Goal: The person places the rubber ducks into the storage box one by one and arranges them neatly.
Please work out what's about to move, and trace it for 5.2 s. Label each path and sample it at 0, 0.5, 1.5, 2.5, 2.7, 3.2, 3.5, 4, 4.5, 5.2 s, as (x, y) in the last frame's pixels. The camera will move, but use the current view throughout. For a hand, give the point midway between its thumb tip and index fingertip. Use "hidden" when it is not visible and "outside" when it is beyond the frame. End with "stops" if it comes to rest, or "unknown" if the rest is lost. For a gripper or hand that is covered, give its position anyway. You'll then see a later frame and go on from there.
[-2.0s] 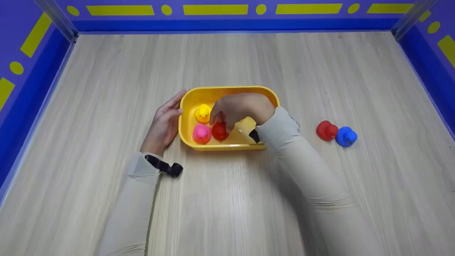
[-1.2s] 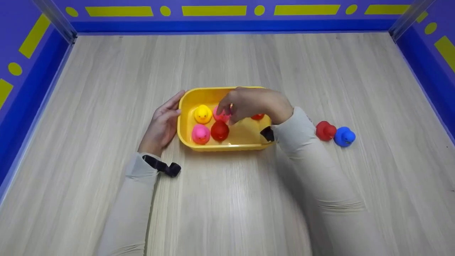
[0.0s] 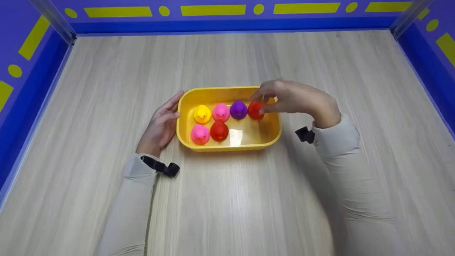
red rubber duck: (324, 130) (324, 130) (324, 130) (325, 131) (325, 131) (323, 131) (320, 130) (316, 126) (310, 116) (300, 107)
right hand: (259, 111) (272, 107) (307, 115) (330, 133) (330, 133) (327, 135) (325, 133) (322, 131) (317, 123) (307, 114)

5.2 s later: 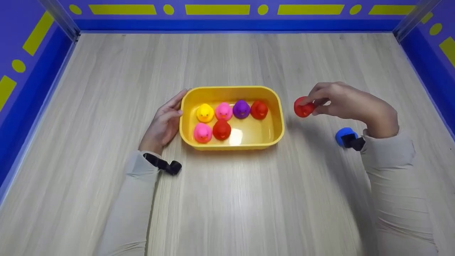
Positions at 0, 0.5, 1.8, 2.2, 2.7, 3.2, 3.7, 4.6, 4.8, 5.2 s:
red rubber duck: (304, 107) (295, 104) (262, 115) (254, 120) (247, 123) (244, 126) stops
right hand: (310, 115) (302, 112) (267, 121) (260, 124) (254, 127) (250, 127) stops

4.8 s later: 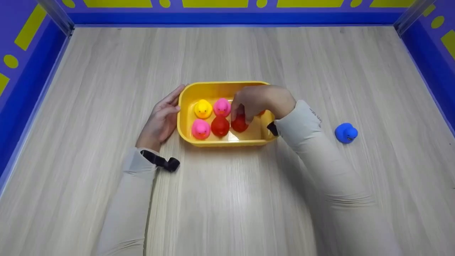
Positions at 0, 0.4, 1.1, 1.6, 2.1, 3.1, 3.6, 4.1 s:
right hand: (244, 125) (246, 122) (253, 116) (264, 110) (279, 112) (316, 120) (334, 130) (348, 137)

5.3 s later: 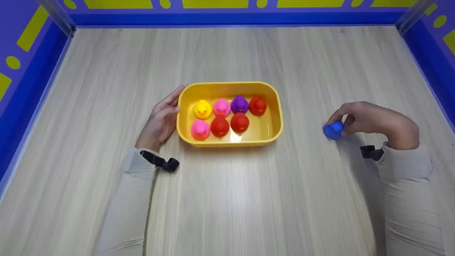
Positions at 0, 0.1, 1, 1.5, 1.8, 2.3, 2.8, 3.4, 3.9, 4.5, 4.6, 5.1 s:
blue rubber duck: (333, 129) (332, 129) (325, 120) (320, 116) (317, 113) (311, 108) (305, 105) (295, 103) (289, 102) (281, 103) (279, 103) (272, 106)
right hand: (339, 133) (338, 132) (330, 125) (324, 121) (321, 119) (314, 115) (307, 112) (298, 110) (292, 109) (283, 109) (282, 109) (275, 113)

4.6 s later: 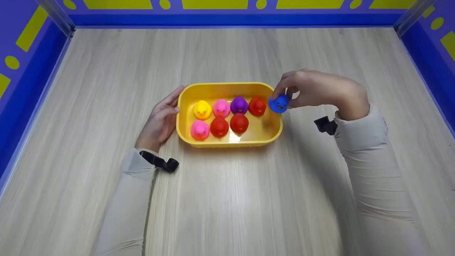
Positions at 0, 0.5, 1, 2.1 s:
blue rubber duck: (279, 104) (271, 107) (266, 113) (260, 125)
right hand: (281, 110) (274, 113) (270, 118) (265, 126)

